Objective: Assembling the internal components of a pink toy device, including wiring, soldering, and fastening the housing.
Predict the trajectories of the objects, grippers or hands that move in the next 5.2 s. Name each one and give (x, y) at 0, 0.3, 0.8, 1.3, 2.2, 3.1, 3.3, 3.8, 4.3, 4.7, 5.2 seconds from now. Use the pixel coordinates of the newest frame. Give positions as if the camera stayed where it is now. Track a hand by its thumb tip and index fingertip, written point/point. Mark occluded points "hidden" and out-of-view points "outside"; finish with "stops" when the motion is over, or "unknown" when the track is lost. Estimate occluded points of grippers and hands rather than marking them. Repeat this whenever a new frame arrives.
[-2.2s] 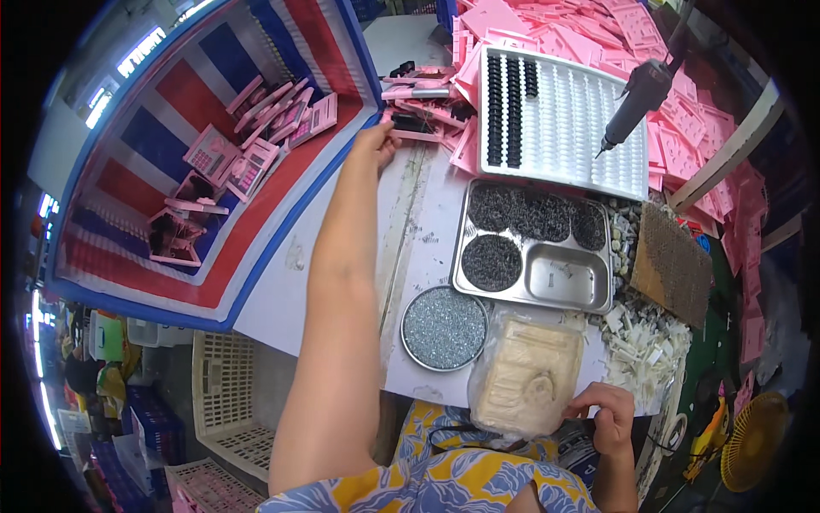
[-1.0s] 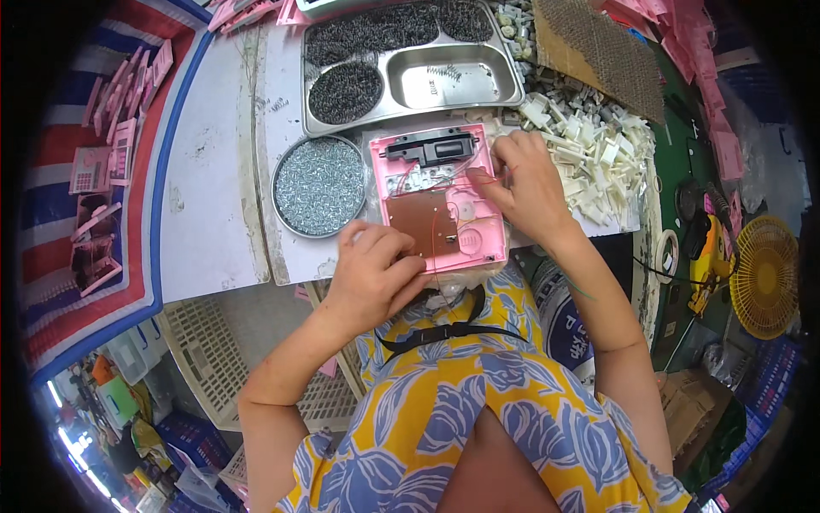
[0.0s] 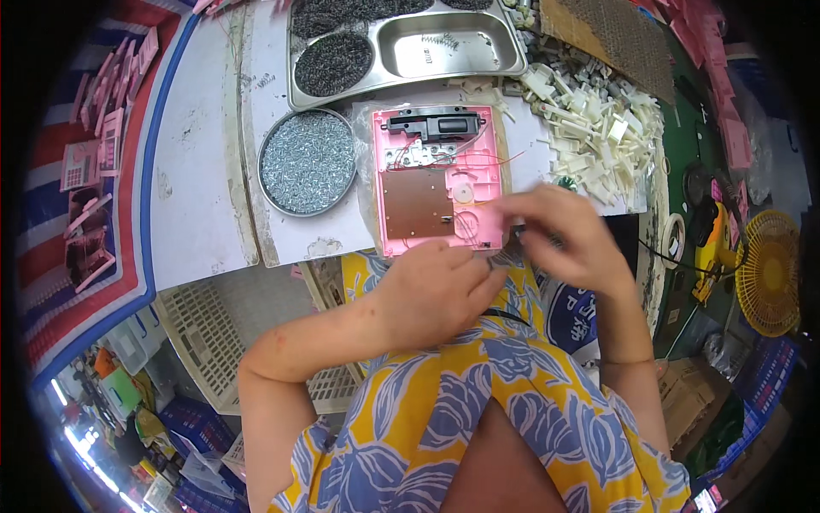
white plastic latch: hidden hidden hidden hidden hidden hidden hidden hidden (602, 65) (499, 242) (480, 252)
left hand: (473, 297)/(501, 272) (457, 268)/(469, 242) (405, 251)/(402, 243) (406, 306)/(406, 293) (406, 280)/(407, 264) (402, 270)/(402, 253) (403, 270)/(403, 253) (397, 262)/(399, 242) (422, 50)/(422, 44) (446, 219)/(450, 212) (463, 256)/(457, 240)
right hand: (523, 245)/(504, 216) (488, 296)/(476, 276) (462, 272)/(450, 241) (411, 264)/(414, 247) outside (478, 233)/(488, 220) (479, 233)/(490, 222) (544, 128)/(553, 113) (591, 85)/(596, 52) (521, 262)/(523, 247) (499, 278)/(491, 251)

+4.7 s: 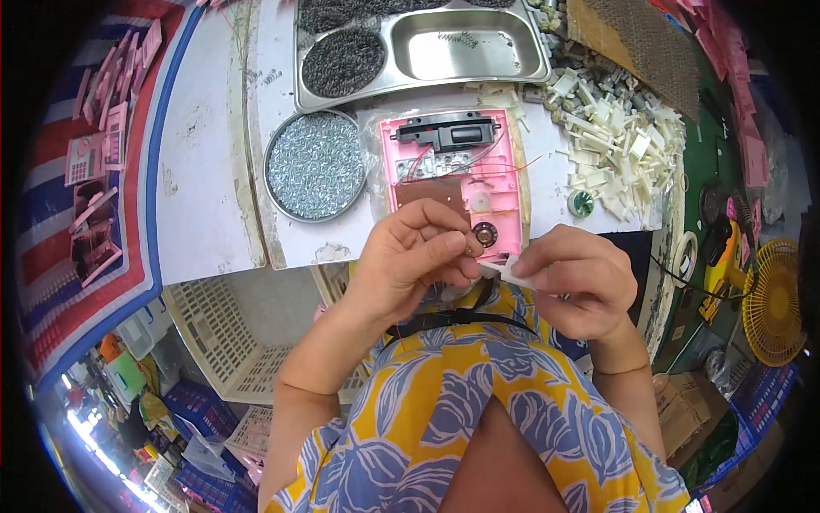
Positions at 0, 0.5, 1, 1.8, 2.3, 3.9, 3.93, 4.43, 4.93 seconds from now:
white plastic latch: (511, 271) (490, 276) (598, 226) (498, 203) stops
small silver motor: hidden hidden hidden hidden hidden (619, 187) (624, 186) (641, 213) (585, 200)
left hand: (459, 238)/(462, 228) (474, 276)/(469, 258) (492, 217)/(497, 208) (456, 235)/(455, 223) (461, 238)/(468, 224) (592, 133)/(587, 126) (593, 74)/(583, 66) (584, 8)/outside (529, 188)/(535, 176)
right hand: (532, 285)/(534, 277) (508, 298)/(502, 274) (599, 240)/(583, 206) (517, 213)/(514, 191) (522, 202)/(516, 179) (635, 186)/(629, 190) (638, 183)/(632, 189) (643, 231)/(642, 209) (591, 213)/(589, 184)

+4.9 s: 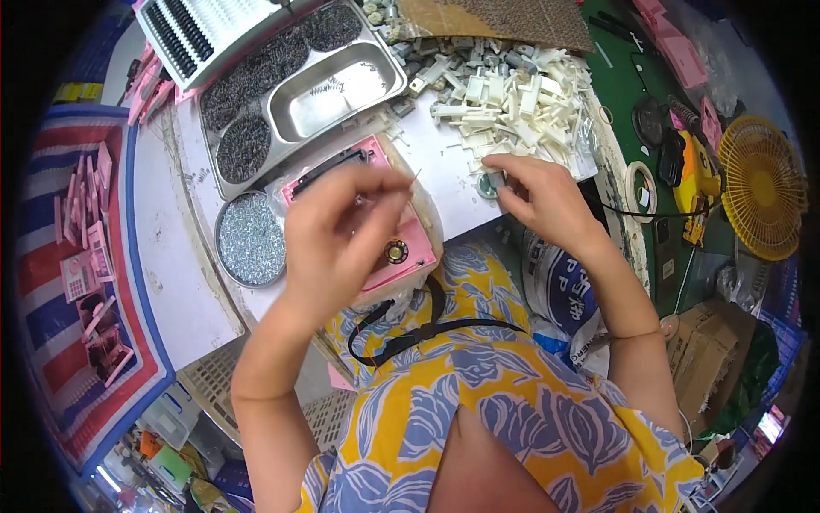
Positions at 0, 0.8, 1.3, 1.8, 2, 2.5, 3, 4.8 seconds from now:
small silver motor: (495, 180) (434, 248) (431, 269) (420, 280) (442, 255) (472, 223) (496, 193) hidden
left hand: (395, 199)/(398, 186) (426, 274)/(409, 242) (411, 281)/(402, 273) (406, 285)/(398, 271) (391, 255)/(374, 233) (394, 201)/(387, 194) (363, 200)/(355, 193) (358, 220)/(346, 204)
right hand: (506, 189)/(492, 163) (443, 268)/(420, 223) (432, 289)/(428, 252) (430, 295)/(422, 272) (452, 275)/(448, 251) (472, 239)/(475, 214) (487, 209)/(492, 177) (381, 199)/(381, 192)

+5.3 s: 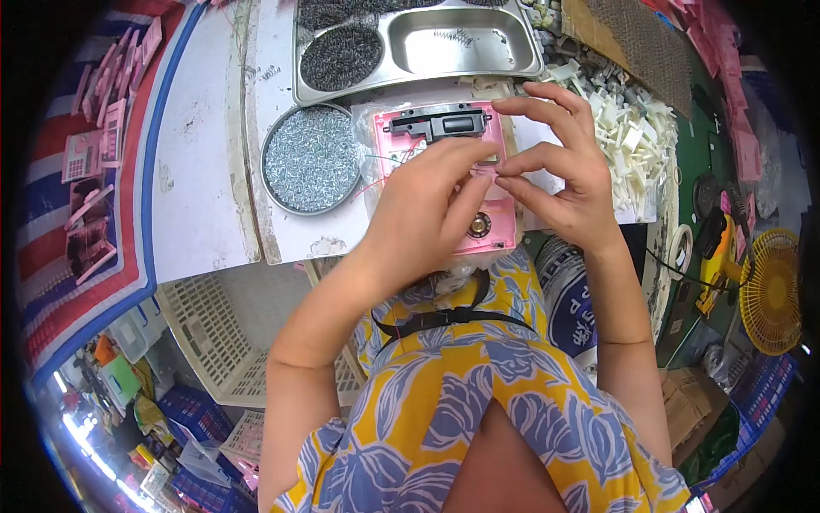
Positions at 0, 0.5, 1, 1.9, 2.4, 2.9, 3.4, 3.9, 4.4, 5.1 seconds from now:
black soldering iron: hidden hidden hidden (584, 227) (581, 227) (593, 223) (596, 217) (579, 223) (588, 223) (599, 218)
left hand: (483, 175)/(491, 155) (450, 172)/(455, 163) (463, 170)/(462, 163) (480, 171)/(475, 157) (482, 171)/(477, 158) (483, 169)/(475, 157) (485, 166)/(477, 155) stops
right hand: (508, 179)/(509, 167) (687, 220)/(687, 209) (746, 257)/(745, 258) (563, 226)/(572, 204) (563, 226)/(572, 203) (578, 224)/(586, 200) (584, 218)/(593, 195) (559, 225)/(566, 201) (573, 224)/(581, 202) (586, 220)/(596, 195)

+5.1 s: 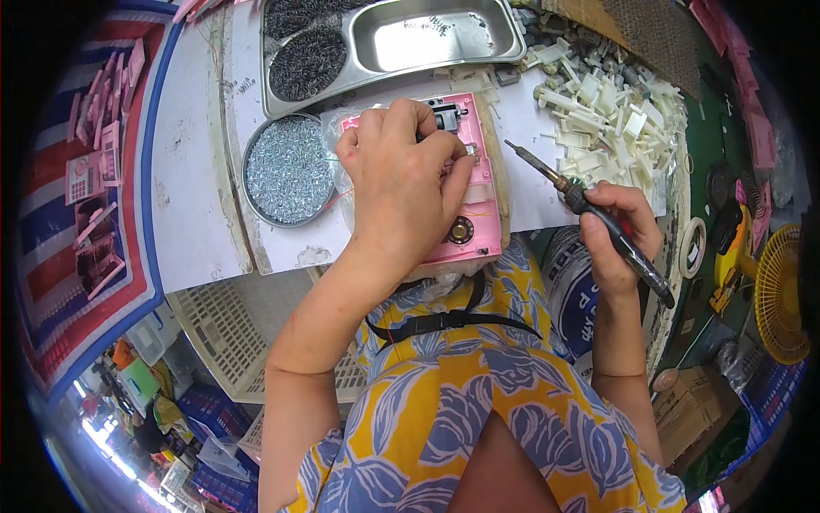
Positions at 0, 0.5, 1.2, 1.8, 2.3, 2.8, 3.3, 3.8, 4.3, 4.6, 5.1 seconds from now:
black soldering iron: (594, 218) (574, 215) (584, 216) (588, 214) (592, 216) (598, 199) (463, 111) (580, 156) (544, 208) (538, 206) (531, 201)
left hand: (467, 164)/(453, 155) (466, 158)/(454, 149) (463, 157)/(454, 147) (466, 155)/(453, 151) (470, 162)/(454, 150) (390, 179)/(382, 170) (420, 163)/(417, 155) (419, 159)/(410, 150) (412, 157)/(405, 158) (410, 156)/(403, 156) (405, 151)/(398, 154)
right hand: (579, 220)/(591, 191) (550, 215)/(560, 189) (567, 221)/(579, 199) (570, 215)/(581, 191) (574, 215)/(586, 192) (580, 205)/(597, 173) (427, 145)/(425, 65) (543, 179)/(566, 121) (523, 220)/(528, 182) (512, 214)/(513, 181) (507, 209)/(505, 175)

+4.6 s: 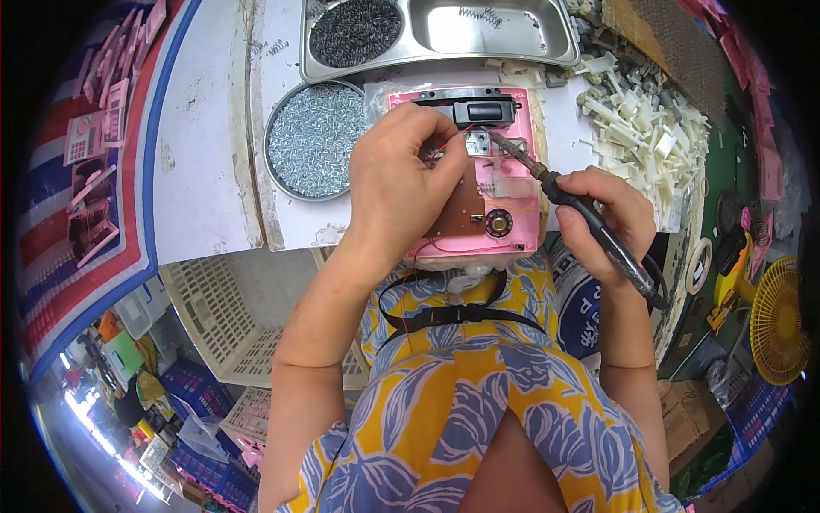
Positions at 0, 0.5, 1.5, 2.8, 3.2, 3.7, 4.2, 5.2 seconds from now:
black soldering iron: (583, 209) (576, 203) (582, 208) (579, 195) (578, 199) (612, 216) (634, 218) (608, 274)
left hand: (457, 141)/(449, 141) (452, 136)/(444, 138) (453, 136)/(446, 136) (454, 134)/(447, 133) (458, 135)/(448, 134) (458, 135)/(447, 136) (472, 177)/(465, 149) (497, 209)/(497, 199)
right hand: (556, 213)/(564, 181) (551, 208)/(556, 174) (561, 212)/(563, 185) (551, 197)/(549, 169) (552, 200)/(550, 171) (593, 217)/(602, 189) (620, 225)/(632, 197) (596, 281)/(599, 258)

